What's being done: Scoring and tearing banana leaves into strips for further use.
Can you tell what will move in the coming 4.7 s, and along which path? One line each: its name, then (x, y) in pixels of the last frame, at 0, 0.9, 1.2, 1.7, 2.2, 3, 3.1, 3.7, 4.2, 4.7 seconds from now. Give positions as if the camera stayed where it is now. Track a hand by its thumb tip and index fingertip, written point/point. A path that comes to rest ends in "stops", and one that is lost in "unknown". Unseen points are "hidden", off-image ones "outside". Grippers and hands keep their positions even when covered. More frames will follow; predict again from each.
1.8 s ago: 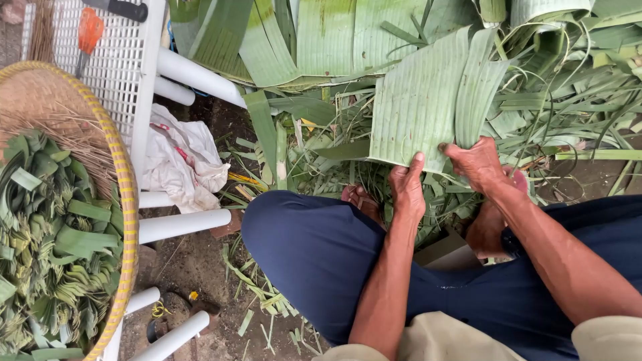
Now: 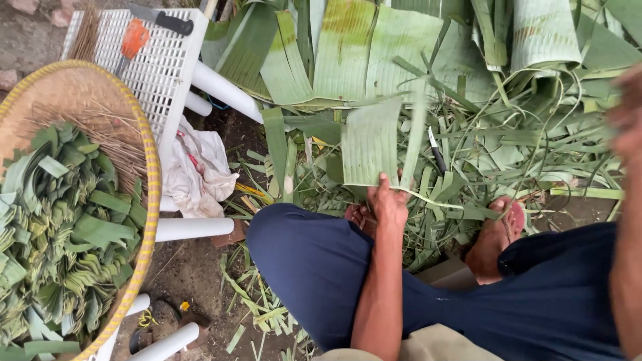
broad banana leaf piece: (371, 145) (394, 160) (381, 156) (400, 157) (397, 157) (427, 152) (430, 141) (331, 19) (324, 85) (324, 85)
bundle of long leaf strips: hidden (479, 140) (557, 124) (485, 141) (477, 138) (481, 111) (491, 102) (456, 1) (423, 122) (398, 112)
left hand: (383, 176)/(377, 170) (401, 174)/(420, 173) (401, 183)/(417, 178) (419, 173)/(430, 178) (412, 172)/(424, 176) (373, 174)/(405, 173) (380, 176)/(391, 171) (321, 48)/(311, 53) (403, 125)/(412, 151) (418, 133)/(419, 148)
right hand: (622, 74)/(609, 85) (439, 161)/(449, 172) (519, 126)/(517, 134) (461, 153)/(464, 161) (447, 158)/(450, 164) (451, 162)/(463, 171) (454, 155)/(475, 174) (432, 29)/(459, 51) (411, 137)/(410, 150) (418, 175)/(407, 166)

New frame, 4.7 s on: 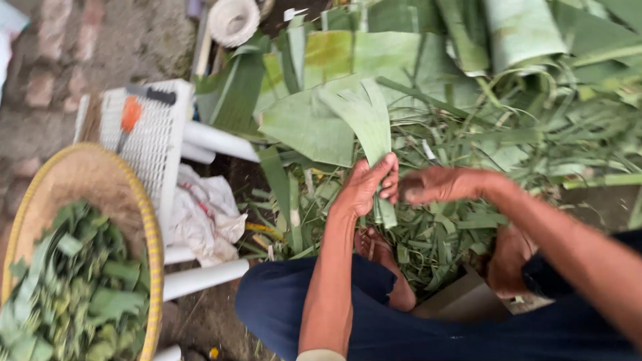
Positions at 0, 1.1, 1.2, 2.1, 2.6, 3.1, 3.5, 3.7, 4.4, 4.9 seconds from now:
bundle of long leaf strips: (373, 140) outside outside (620, 243) (386, 134) (368, 144) (337, 134) (297, 136) (339, 123) (335, 128)
small black-handled knife: (429, 152) (429, 152) (429, 152) (429, 152) (436, 160) (442, 168) (464, 146) (501, 119) (460, 138) (422, 156)
left hand: (395, 157)/(401, 170) (615, 234)/(604, 231) (597, 238)/(591, 234) (593, 233)/(602, 229) (409, 136)/(425, 151) (362, 137)/(381, 148) (317, 117)/(341, 129) (285, 120)/(312, 133) (365, 96)/(390, 116) (376, 144)/(371, 118)
right hand: (404, 198)/(396, 187) outside/(637, 262) (625, 236)/(628, 218) unknown

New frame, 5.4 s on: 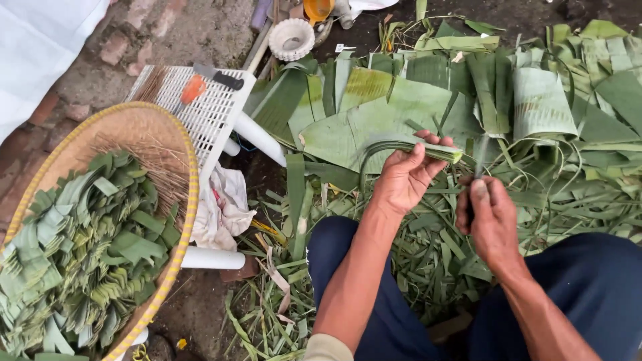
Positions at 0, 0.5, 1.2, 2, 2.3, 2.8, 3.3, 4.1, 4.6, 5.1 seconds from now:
bundle of long leaf strips: (409, 144) (423, 149) (420, 149) (413, 155) (391, 148) (454, 136) (487, 148) (475, 166) (448, 189) (471, 195)
small black-handled knife: (478, 170) (505, 184) (505, 169) (476, 186) (450, 195) (497, 168) (492, 175) (478, 190) (491, 218) (485, 228)
left hand: (422, 147)/(430, 134) (435, 151)/(446, 138) (433, 158)/(444, 146) (414, 152)/(425, 144) (400, 150)/(407, 144) (449, 189)/(450, 193) (463, 209)/(458, 200) (455, 240)/(453, 218) (446, 203)/(452, 211) (456, 218)/(461, 230)
right hand: (480, 178)/(458, 183) (493, 193)/(476, 187) (495, 172)/(485, 195) (451, 197)/(452, 199) (427, 204)/(430, 212) (471, 175)/(482, 190) (467, 186)/(490, 184) (449, 205)/(479, 198) (494, 208)/(469, 206) (489, 225)/(488, 224)

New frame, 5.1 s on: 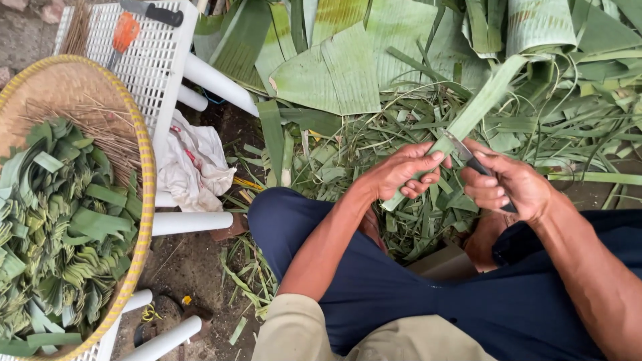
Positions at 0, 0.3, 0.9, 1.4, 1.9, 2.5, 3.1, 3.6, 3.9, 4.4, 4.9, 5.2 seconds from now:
bundle of long leaf strips: (459, 128) (454, 134) (445, 121) (439, 114) (449, 120) (448, 118) (450, 116) (452, 113) (450, 112) (454, 110) (455, 106) (450, 108)
small black-handled knife: (473, 163) (467, 161) (461, 147) (452, 143) (460, 144) (461, 144) (458, 137) (458, 137) (457, 136) (458, 137) (457, 137) (447, 137)
left hand: (443, 156)/(448, 168) (440, 158)/(445, 173) (432, 149)/(443, 166) (430, 145)/(437, 160) (438, 146)/(445, 161) (437, 144)/(445, 159) (430, 141)/(453, 159) (430, 139)/(451, 161) (427, 136)/(450, 160) (438, 151)/(449, 159) (438, 150)/(448, 159) (421, 127)/(445, 162)
right hand: (478, 160)/(477, 158) (472, 157)/(473, 153) (465, 151)/(449, 124) (453, 144)/(443, 133) (464, 146)/(461, 150) (462, 143)/(458, 144) (468, 141)/(452, 117) (469, 143)/(450, 120) (468, 141)/(448, 119) (469, 143)/(452, 117) (471, 144)/(455, 116) (467, 155)/(446, 127)

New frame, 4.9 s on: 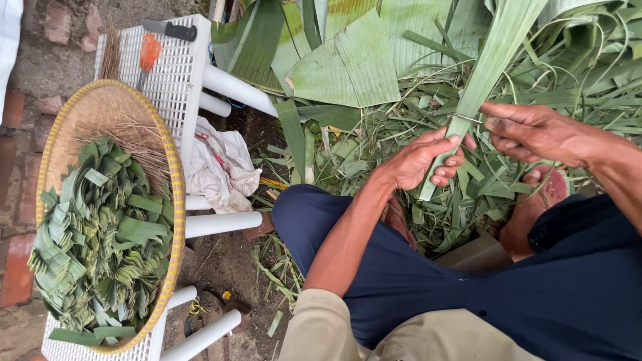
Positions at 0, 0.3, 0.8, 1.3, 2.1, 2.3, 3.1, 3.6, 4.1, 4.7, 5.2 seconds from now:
bundle of long leaf strips: (475, 90) (471, 92) (425, 167) (430, 203) (403, 181) (441, 177) hidden hidden hidden (421, 156) (461, 178)
small black-handled knife: (481, 122) (471, 124) (445, 120) (482, 147) (570, 82) (467, 137) hidden hidden hidden (428, 121) (470, 146)
stack of short leaf strips: hidden hidden hidden hidden hidden hidden (311, 121) (62, 217) hidden hidden hidden
left hand: (460, 139)/(471, 148) (440, 116)/(468, 151) (443, 124)/(464, 151) (463, 168)/(472, 168) (402, 135)/(408, 127) (421, 131)/(415, 128) (301, 101)/(301, 97) (39, 200)/(48, 198) (45, 219)/(38, 220) (359, 113)/(378, 98) (433, 118)/(440, 103)
right hand: (497, 129)/(478, 100) (494, 141)/(470, 112) (489, 149)/(455, 115) (496, 160)/(487, 146) (562, 121)/(550, 111) (457, 146)/(455, 160) unknown

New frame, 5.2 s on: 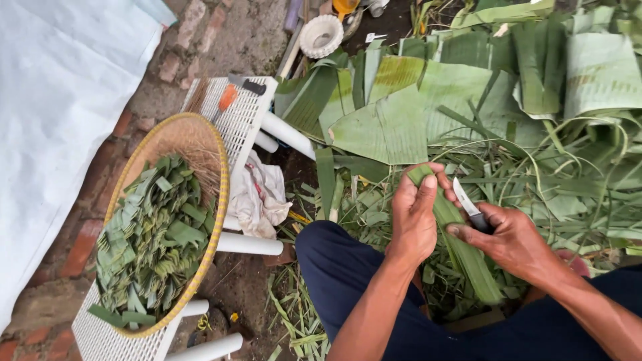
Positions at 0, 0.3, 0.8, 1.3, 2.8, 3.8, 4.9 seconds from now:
bundle of long leaf strips: (456, 236) (448, 194) hidden hidden (453, 170) (502, 217) (492, 223)
small black-handled knife: (471, 211) (508, 212) (503, 225) (534, 222) (534, 222) (530, 236) (515, 228)
left hand: (432, 180)/(441, 170) (458, 196)/(459, 184) (481, 202)/(485, 198) (496, 217)/(504, 208) (465, 191)/(476, 182) (492, 235)/(505, 242) (484, 225)/(502, 237)
right hand: (453, 232)/(470, 237) (516, 217)/(501, 242) (519, 241)/(500, 258) (511, 228)/(511, 253) (510, 232)/(511, 221) (532, 231)/(538, 235) (518, 234)/(505, 228)

